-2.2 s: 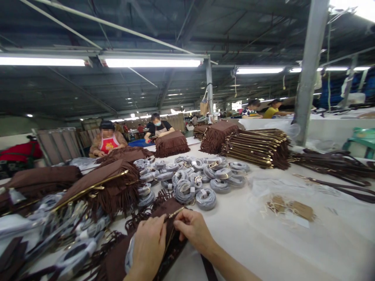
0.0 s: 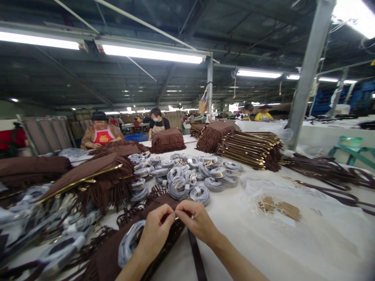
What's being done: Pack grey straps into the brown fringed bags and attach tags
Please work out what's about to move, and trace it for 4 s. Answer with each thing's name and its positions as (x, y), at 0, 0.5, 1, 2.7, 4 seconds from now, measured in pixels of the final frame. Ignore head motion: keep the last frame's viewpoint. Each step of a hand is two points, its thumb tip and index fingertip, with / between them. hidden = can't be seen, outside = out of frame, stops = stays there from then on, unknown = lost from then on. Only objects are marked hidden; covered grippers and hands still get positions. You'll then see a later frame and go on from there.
brown fringed bag: (134, 242) (132, 247) (135, 244) (146, 245) (148, 238)
coiled grey strap: (131, 242) (131, 242) (131, 242) hidden (149, 237)
brown wrist strap: (196, 254) (197, 261) (197, 258) hidden outside
left hand: (174, 214)/(171, 224) (174, 218)/(170, 229) (176, 216)/(173, 227) (138, 227)/(140, 235) (115, 250)/(131, 237)
right hand: (177, 211)/(177, 220) (177, 213)/(182, 225) (177, 213)/(184, 226) unknown

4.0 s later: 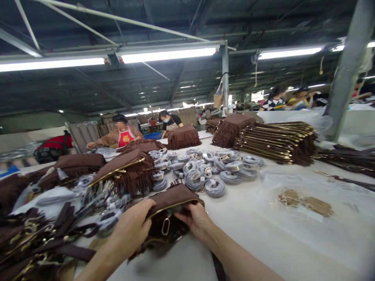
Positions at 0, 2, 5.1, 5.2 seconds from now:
brown fringed bag: (169, 215) hidden hidden (167, 205)
brown paper tag with string: hidden hidden (303, 200) (301, 209)

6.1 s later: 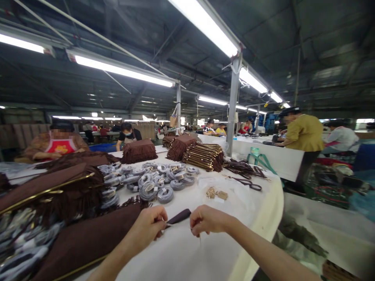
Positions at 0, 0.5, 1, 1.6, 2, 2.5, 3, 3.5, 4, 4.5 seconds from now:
brown fringed bag: (94, 244) (93, 239) (91, 238) (96, 239) (98, 237) (99, 234) (99, 233) (101, 234) (105, 229) (101, 232)
brown wrist strap: (178, 218) (167, 223) (167, 223) (167, 223) (167, 223) (161, 199) (154, 192) (157, 194) stops
brown paper tag with string: (199, 238) (182, 255) hidden hidden hidden hidden hidden (170, 220) (172, 221) (174, 222)
left hand: (164, 226)/(165, 226) (172, 209)/(177, 210) (153, 219)/(156, 221) (144, 237)/(153, 229) (148, 226)/(151, 226) (144, 213)/(146, 216) (142, 213)/(143, 214) (144, 220)/(152, 218) (153, 212)/(150, 223) (150, 227)/(151, 223)
right hand: (196, 234)/(194, 236) (178, 218)/(173, 210) (163, 211)/(165, 215) (158, 238)/(155, 240) (153, 216)/(152, 217) (150, 217)/(152, 222) (148, 208)/(152, 214) (155, 206)/(157, 210) (154, 211)/(153, 215) (158, 213)/(160, 215)

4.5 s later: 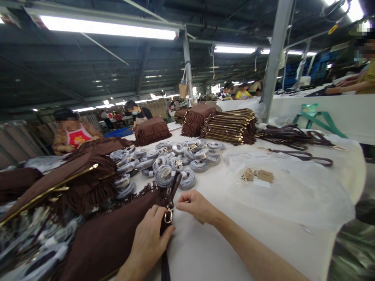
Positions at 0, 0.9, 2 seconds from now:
brown fringed bag: (111, 236) (110, 237) (104, 241)
left hand: (169, 226)/(169, 220) (162, 225)/(165, 222) (159, 234)/(162, 233)
right hand: (177, 208)/(180, 211) (178, 217)/(178, 220) (178, 221)/(177, 223)

